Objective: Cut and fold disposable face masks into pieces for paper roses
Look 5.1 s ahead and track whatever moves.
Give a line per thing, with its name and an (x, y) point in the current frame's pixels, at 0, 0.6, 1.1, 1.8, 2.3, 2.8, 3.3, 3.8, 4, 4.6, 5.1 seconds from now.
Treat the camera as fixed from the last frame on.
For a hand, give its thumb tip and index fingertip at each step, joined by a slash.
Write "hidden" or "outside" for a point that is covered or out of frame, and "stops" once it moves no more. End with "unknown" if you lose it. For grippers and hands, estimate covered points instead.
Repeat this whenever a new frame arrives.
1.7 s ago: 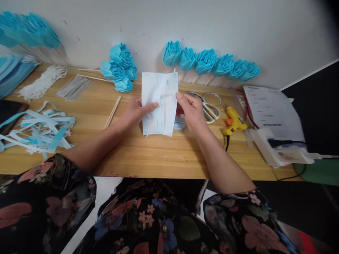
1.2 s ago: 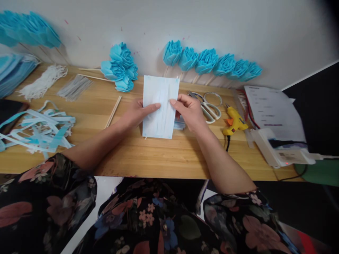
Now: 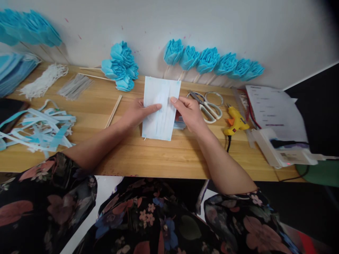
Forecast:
light blue disposable face mask: (161, 109) (164, 108) (162, 109) (166, 110) (167, 108) (167, 107) (169, 107) (157, 93) (158, 93) (156, 88) (156, 87)
left hand: (161, 106)/(161, 105) (162, 103)/(161, 105) (162, 105)/(161, 106) (160, 101)/(161, 102) (163, 105)/(163, 105) (164, 108)/(164, 107) (167, 117)/(160, 119) (160, 100)/(159, 101) (162, 103)/(160, 101) (162, 103)/(159, 98) (161, 102)/(160, 102)
right hand: (170, 98)/(175, 111) (171, 100)/(175, 107) (167, 101)/(173, 111) (169, 102)/(173, 107) (169, 101)/(173, 108) (169, 100)/(173, 107) (169, 100)/(170, 101) (172, 96)/(170, 105) (167, 102)/(168, 105) (171, 99)/(174, 107) (169, 100)/(173, 107)

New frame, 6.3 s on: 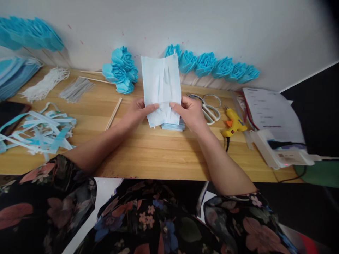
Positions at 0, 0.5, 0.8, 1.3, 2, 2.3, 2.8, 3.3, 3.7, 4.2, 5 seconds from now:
light blue disposable face mask: (162, 90) (161, 97) (165, 94) (166, 91) (166, 93) (168, 87) (168, 88) (166, 93) (160, 94) (157, 96) (157, 96)
left hand: (161, 105)/(161, 105) (162, 108)/(161, 107) (162, 106)/(161, 108) (161, 105)/(158, 108) (163, 108)/(161, 108) (161, 106)/(158, 109) (162, 104)/(159, 109) (162, 105)/(162, 107) (159, 105)/(158, 105) (162, 108)/(157, 111) (159, 110)/(152, 117)
right hand: (169, 103)/(173, 108) (164, 107)/(168, 113) (166, 106)/(174, 113) (168, 104)/(173, 110) (166, 105)/(173, 112) (170, 102)/(175, 109) (170, 103)/(175, 109) (167, 105)/(173, 113) (174, 97)/(177, 112) (169, 103)/(173, 113) (168, 105)/(174, 112)

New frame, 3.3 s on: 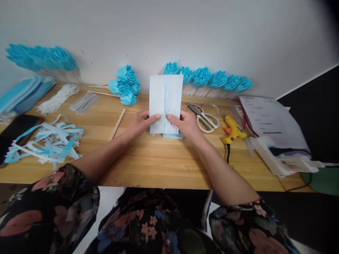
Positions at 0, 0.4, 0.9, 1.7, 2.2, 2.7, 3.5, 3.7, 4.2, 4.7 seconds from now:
light blue disposable face mask: (165, 104) (160, 106) (158, 107) (157, 107) (161, 107) (173, 101) (168, 108) (167, 109) (164, 108) (165, 107)
left hand: (162, 115)/(162, 116) (159, 115)/(158, 115) (163, 118)/(158, 121) (160, 119)/(153, 126) (161, 125)/(157, 125) (161, 121)/(156, 123) (146, 101)/(143, 110) (145, 101)/(142, 109) (142, 99)/(139, 108) (139, 97)/(140, 98)
right hand: (166, 115)/(173, 122) (173, 108)/(176, 121) (168, 114)/(173, 122) (168, 115)/(174, 121) (169, 116)/(175, 118) (174, 112)/(175, 115) (189, 99)/(184, 106) (189, 99)/(191, 111) (190, 100)/(192, 113) (192, 99)/(193, 113)

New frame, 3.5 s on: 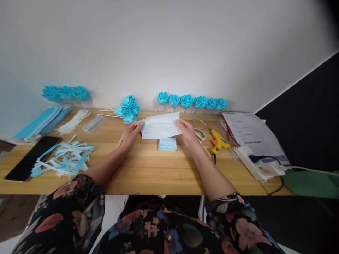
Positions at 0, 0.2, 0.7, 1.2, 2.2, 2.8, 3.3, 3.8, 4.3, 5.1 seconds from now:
light blue disposable face mask: (161, 126) (161, 127) (158, 127) (159, 126) (205, 109) (212, 113) (187, 120) (171, 130) (171, 133) (166, 133)
left hand: (144, 122)/(142, 128) (143, 122)/(141, 127) (141, 121)/(138, 127) (138, 119)/(139, 119) (144, 123)/(147, 122) (153, 134)/(155, 134) (154, 136)/(156, 136) (156, 137)/(156, 138) (157, 136)/(156, 139) (117, 109)/(114, 100)
right hand: (176, 120)/(174, 124) (177, 120)/(180, 128) (177, 121)/(180, 130) (179, 120)/(181, 129) (190, 115)/(192, 117) (195, 112)/(192, 115) (189, 113)/(184, 116) (181, 117)/(178, 120) (182, 118)/(178, 121) (178, 119)/(177, 123)

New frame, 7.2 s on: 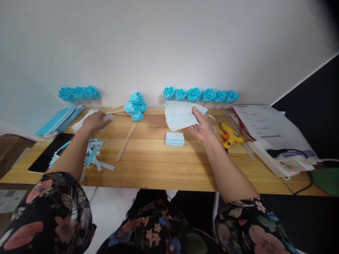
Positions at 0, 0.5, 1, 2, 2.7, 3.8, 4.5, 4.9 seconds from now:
light blue disposable face mask: (183, 115) (183, 115) (181, 116) (185, 119) (184, 115) (169, 134) (170, 131) (167, 127)
left hand: (112, 120)/(105, 116) (115, 116)/(111, 115) (123, 112)/(125, 109) (122, 111)/(123, 105) (153, 109)/(159, 110) (167, 131)/(163, 133) (163, 121)/(159, 131) (158, 118)/(159, 123)
right hand: (193, 107)/(193, 112) (194, 106)/(193, 112) (193, 107)/(193, 113) (198, 106)/(192, 109) (195, 107)/(189, 108) (184, 113)/(173, 121) (179, 115)/(186, 126) (182, 112)/(176, 121)

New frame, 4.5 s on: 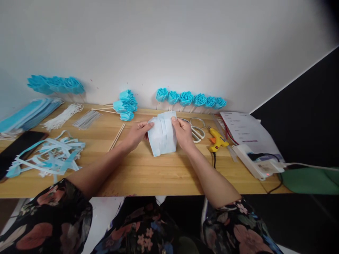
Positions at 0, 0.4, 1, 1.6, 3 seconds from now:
light blue disposable face mask: (163, 133) (160, 130) (162, 122) (159, 117) (164, 124)
left hand: (156, 123)/(150, 133) (150, 119)/(151, 125) (155, 126)/(157, 119) (152, 124)/(152, 114) (147, 121)/(146, 123)
right hand: (172, 118)/(178, 129) (176, 115)/(169, 123) (174, 116)/(177, 127) (176, 115)/(171, 120) (179, 118)/(178, 116)

